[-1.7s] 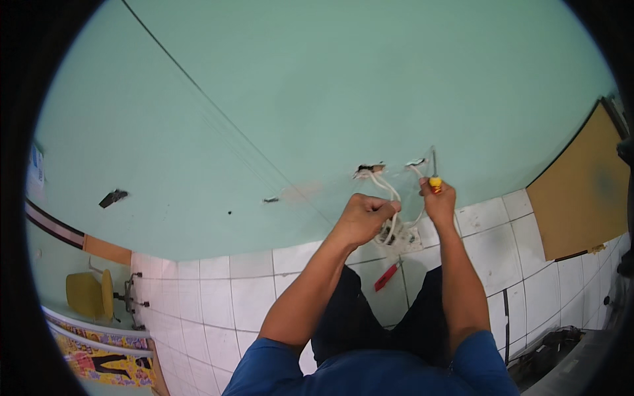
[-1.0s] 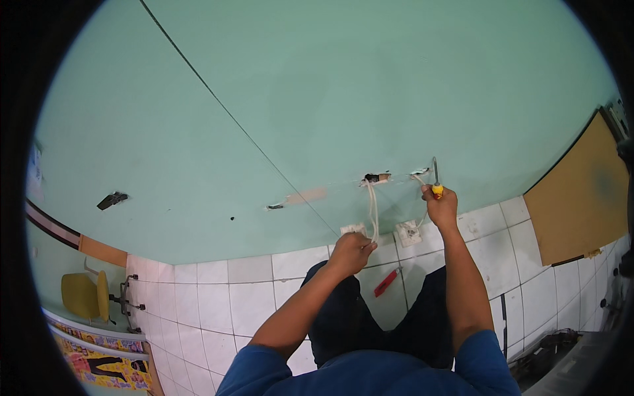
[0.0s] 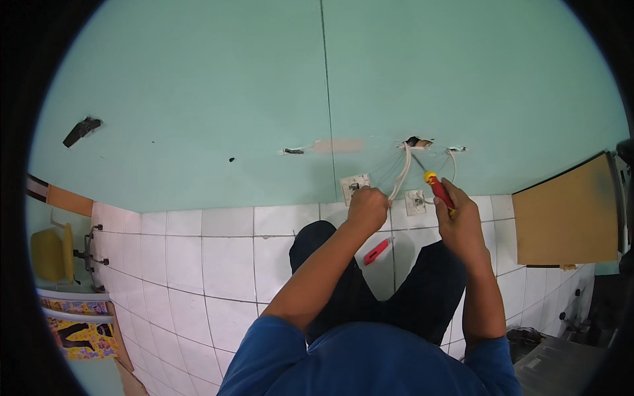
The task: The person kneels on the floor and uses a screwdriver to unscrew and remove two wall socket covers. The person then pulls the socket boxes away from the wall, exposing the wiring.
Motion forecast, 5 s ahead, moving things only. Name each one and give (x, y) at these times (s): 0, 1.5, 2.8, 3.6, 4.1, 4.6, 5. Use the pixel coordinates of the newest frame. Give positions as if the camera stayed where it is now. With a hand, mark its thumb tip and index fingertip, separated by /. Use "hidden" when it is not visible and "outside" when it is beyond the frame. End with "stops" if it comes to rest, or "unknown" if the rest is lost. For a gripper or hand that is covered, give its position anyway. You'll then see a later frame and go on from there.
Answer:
red and yellow screwdriver: (433, 182) (424, 146) (431, 162) (420, 162) (453, 204) (469, 225) (482, 238)
white wall socket with two cables: (356, 188) (352, 186) (351, 185) (358, 186) (401, 205) (395, 204) (380, 185)
left hand: (387, 203)/(380, 207) (387, 202)/(379, 205) (384, 201)/(377, 204) (393, 204)/(383, 210) (410, 213)/(401, 220) (409, 205)/(402, 212) (408, 199)/(400, 191)
right hand: (441, 201)/(447, 181) (436, 145)/(445, 158) (442, 179)/(442, 164) (425, 175)/(430, 162) (457, 220)/(459, 207) (476, 237)/(470, 225) (485, 247)/(477, 239)

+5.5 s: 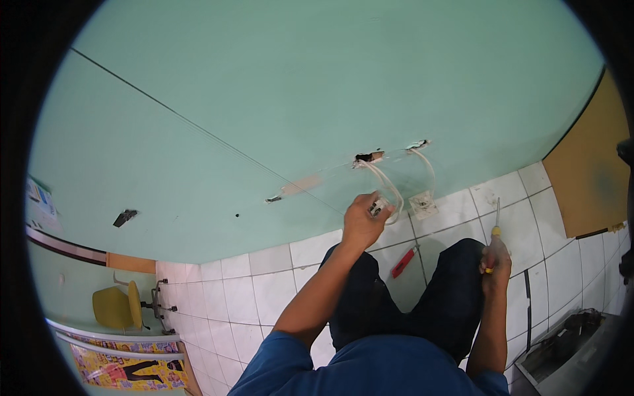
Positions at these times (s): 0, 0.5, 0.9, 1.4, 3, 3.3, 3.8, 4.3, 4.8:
red and yellow screwdriver: (494, 236) (497, 235) (439, 207) (396, 173) (390, 199) (388, 191) (436, 196) (416, 197) (380, 188)
white wall socket with two cables: (377, 206) (374, 210) (374, 210) (374, 210) hidden (373, 211) (409, 217) (399, 190) (380, 195)
left hand: (389, 207)/(376, 193) (226, 167)/(183, 167) (160, 97)/(110, 96) (174, 84)/(130, 74) (148, 98)/(106, 94) (149, 99)/(108, 92) (154, 92)/(112, 87) (169, 88)/(120, 81) (171, 88)/(122, 82)
right hand: (502, 238)/(492, 237) (499, 234)/(492, 234) (421, 212)/(426, 201) (385, 170)/(393, 169) (380, 192)/(383, 187) (375, 184)/(375, 186) (412, 194)/(412, 192) (410, 184)/(414, 173) (395, 190)/(386, 171)

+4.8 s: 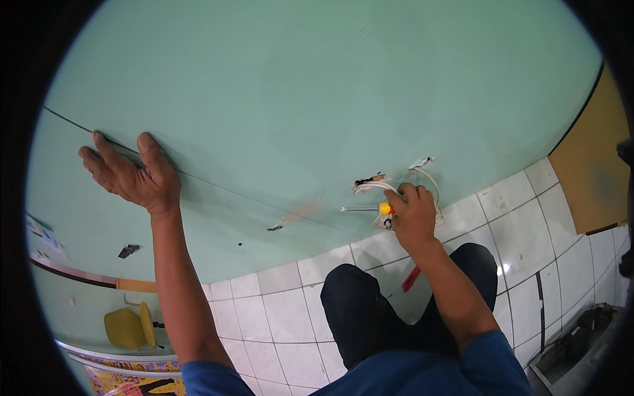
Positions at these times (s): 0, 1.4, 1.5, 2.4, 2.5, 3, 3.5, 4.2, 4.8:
red and yellow screwdriver: (384, 209) (371, 215) (379, 217) (341, 232) (331, 234) (319, 241) (312, 231) (326, 244) (324, 234)
left hand: (148, 132)/(98, 131) (162, 127)/(107, 123) (163, 126)/(108, 122) (163, 128)/(113, 119) (162, 127)/(112, 120) (158, 128)/(107, 125) (154, 133)/(101, 133) (152, 132)/(99, 133) (153, 131)/(104, 132)
right hand: (399, 210)/(389, 191) (390, 209)/(382, 194) (396, 215)/(385, 193) (362, 231)/(364, 208) (356, 231)/(357, 210) (348, 239)/(346, 212) (345, 229)/(345, 205) (352, 238)/(351, 218) (353, 226)/(353, 206)

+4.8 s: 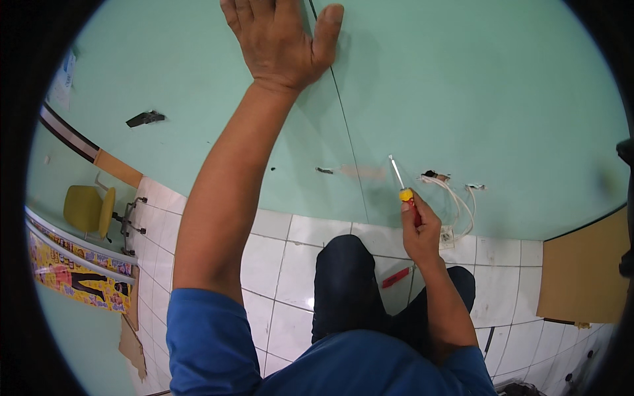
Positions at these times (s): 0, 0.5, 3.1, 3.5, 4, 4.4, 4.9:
red and yellow screwdriver: (407, 197) (420, 254) (465, 263) (465, 263) hidden hidden hidden
red utility knife: (395, 277) (395, 277) (419, 268) (432, 288) (305, 88) outside outside
right hand: (406, 205)/(410, 189) (414, 259)/(420, 260) (417, 278)/(425, 268) (436, 292)/(442, 285) (371, 103)/(387, 98) outside outside

